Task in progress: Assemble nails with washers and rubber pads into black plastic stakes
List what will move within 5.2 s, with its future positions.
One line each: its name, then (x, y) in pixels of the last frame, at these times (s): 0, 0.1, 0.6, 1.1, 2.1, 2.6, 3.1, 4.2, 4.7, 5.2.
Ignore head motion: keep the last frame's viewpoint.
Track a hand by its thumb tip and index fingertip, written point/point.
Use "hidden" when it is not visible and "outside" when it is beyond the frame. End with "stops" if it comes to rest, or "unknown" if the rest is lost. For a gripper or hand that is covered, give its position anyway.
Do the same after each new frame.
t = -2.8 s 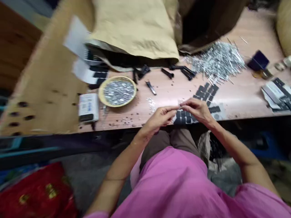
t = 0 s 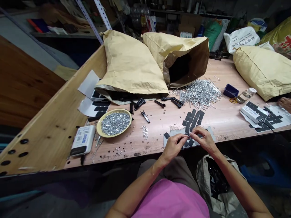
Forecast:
bunch of black plastic stakes: (177, 102) (177, 102) (177, 102) (177, 102) (177, 102) (177, 102) (177, 102) (173, 117) (169, 114) (169, 113)
black plastic stake with nail: (186, 137) (186, 137) (187, 135) (220, 123) (219, 119) hidden hidden hidden hidden hidden
left hand: (189, 138)/(190, 139) (189, 136)/(189, 138) (190, 125)/(188, 126) (186, 124)/(180, 123) (181, 124)/(176, 120) (181, 127)/(177, 122) (148, 118)/(144, 112) (173, 116)/(172, 115) (171, 109)/(171, 110) (166, 107)/(169, 107)
right hand: (189, 133)/(192, 137) (191, 131)/(193, 135) (189, 133)/(184, 131) (206, 115)/(205, 117) (203, 120)/(202, 123) (203, 128)/(204, 131) (207, 139)/(206, 138) (170, 103)/(169, 104) (175, 101)/(174, 98) (169, 113)/(168, 113)

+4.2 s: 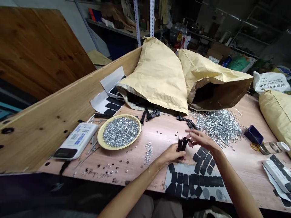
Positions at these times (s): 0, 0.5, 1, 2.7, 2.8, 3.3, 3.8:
bunch of black plastic stakes: (183, 144) (179, 139) (180, 137) hidden (180, 138) (180, 140) (183, 139)
metal nail: hidden hidden hidden (207, 135) (201, 138) hidden hidden
left hand: (189, 152)/(186, 148) (187, 140)/(186, 139) (183, 136)/(184, 135) unknown
right hand: (189, 133)/(186, 131) (191, 127)/(190, 123) (184, 143)/(183, 143) (210, 137)/(206, 135) (210, 139)/(205, 138) (198, 129)/(196, 126) (203, 126)/(206, 120)

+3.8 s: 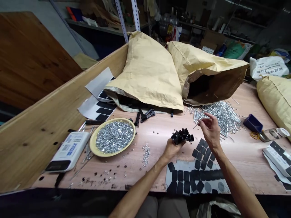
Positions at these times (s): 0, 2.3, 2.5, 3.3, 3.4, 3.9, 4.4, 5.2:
bunch of black plastic stakes: (182, 136) (180, 147) (177, 145) (186, 148) (185, 147) (179, 142) (172, 141) (186, 146)
left hand: (187, 142)/(184, 138) (186, 152)/(184, 149) (185, 151)/(183, 146) (188, 157)/(188, 152) (188, 156)/(188, 152) (190, 151)/(186, 147) (181, 140)/(179, 144) (183, 147)/(185, 142)

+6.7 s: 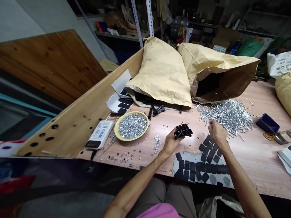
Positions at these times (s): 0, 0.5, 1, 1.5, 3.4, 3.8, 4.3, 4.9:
bunch of black plastic stakes: (183, 131) (186, 133) (192, 128) (202, 124) (185, 114) (182, 118) stops
black plastic stake with nail: hidden hidden hidden (188, 125) (168, 125) (172, 138) (177, 191) (127, 192)
left hand: (184, 136)/(182, 131) (185, 138)/(185, 134) (192, 138)/(192, 132) (192, 131)/(194, 128) (175, 119)/(176, 124) (179, 128)/(183, 134) (193, 217)/(195, 202) (132, 166)/(134, 169)
right hand: (209, 125)/(207, 124) (193, 132)/(189, 131) (189, 133)/(184, 129) (194, 128)/(195, 125) (182, 119)/(186, 116) (182, 156)/(179, 154) (200, 195)/(200, 195) (151, 142)/(150, 137)

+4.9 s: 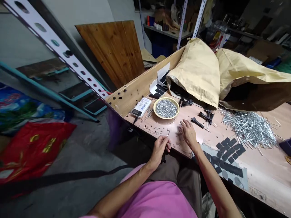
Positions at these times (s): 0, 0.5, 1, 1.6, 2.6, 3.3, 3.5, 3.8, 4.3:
black plastic stake with nail: (164, 153) (169, 128) (170, 141) (189, 136) (204, 144) (207, 148) (207, 150) (205, 150) (204, 150)
small metal washer: hidden hidden hidden (196, 130) (209, 142) hidden hidden hidden hidden
left hand: (171, 136)/(169, 140) (173, 129)/(172, 129) (179, 130)/(178, 132) (196, 133)/(195, 135) (209, 146)/(208, 145) (212, 150)/(211, 151) (209, 151)/(211, 152) (204, 152)/(208, 152) (203, 152)/(206, 151)
right hand: (181, 126)/(179, 122) (177, 128)/(174, 126) (185, 123)/(181, 122) (197, 130)/(197, 129) (211, 144)/(207, 144) (215, 149)/(209, 148) (216, 150)/(209, 150) (214, 150)/(208, 149) (212, 151)/(207, 150)

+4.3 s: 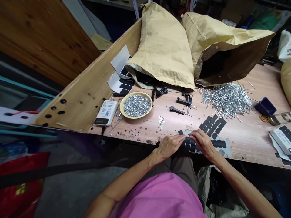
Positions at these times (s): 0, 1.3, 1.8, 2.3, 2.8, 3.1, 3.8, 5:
black plastic stake with nail: (184, 137) (194, 137) (237, 136) (230, 139) (232, 137) (236, 134) (226, 180) hidden
black plastic stake with nail: (177, 111) (177, 111) (176, 111) (177, 118) (193, 123) (191, 125) (176, 137) (161, 130)
left hand: (184, 139)/(188, 136) (199, 132)/(199, 132) (186, 117)/(189, 114) (190, 115)/(191, 117) (198, 122)/(199, 123) (197, 124)/(197, 126) (181, 138)/(182, 136) (163, 129)/(166, 127)
right hand: (191, 137)/(186, 136) (197, 136)/(191, 134) (224, 123)/(221, 125) (217, 130)/(213, 132) (218, 127)/(217, 132) (220, 126)/(218, 130) (231, 181)/(231, 181) (166, 122)/(167, 121)

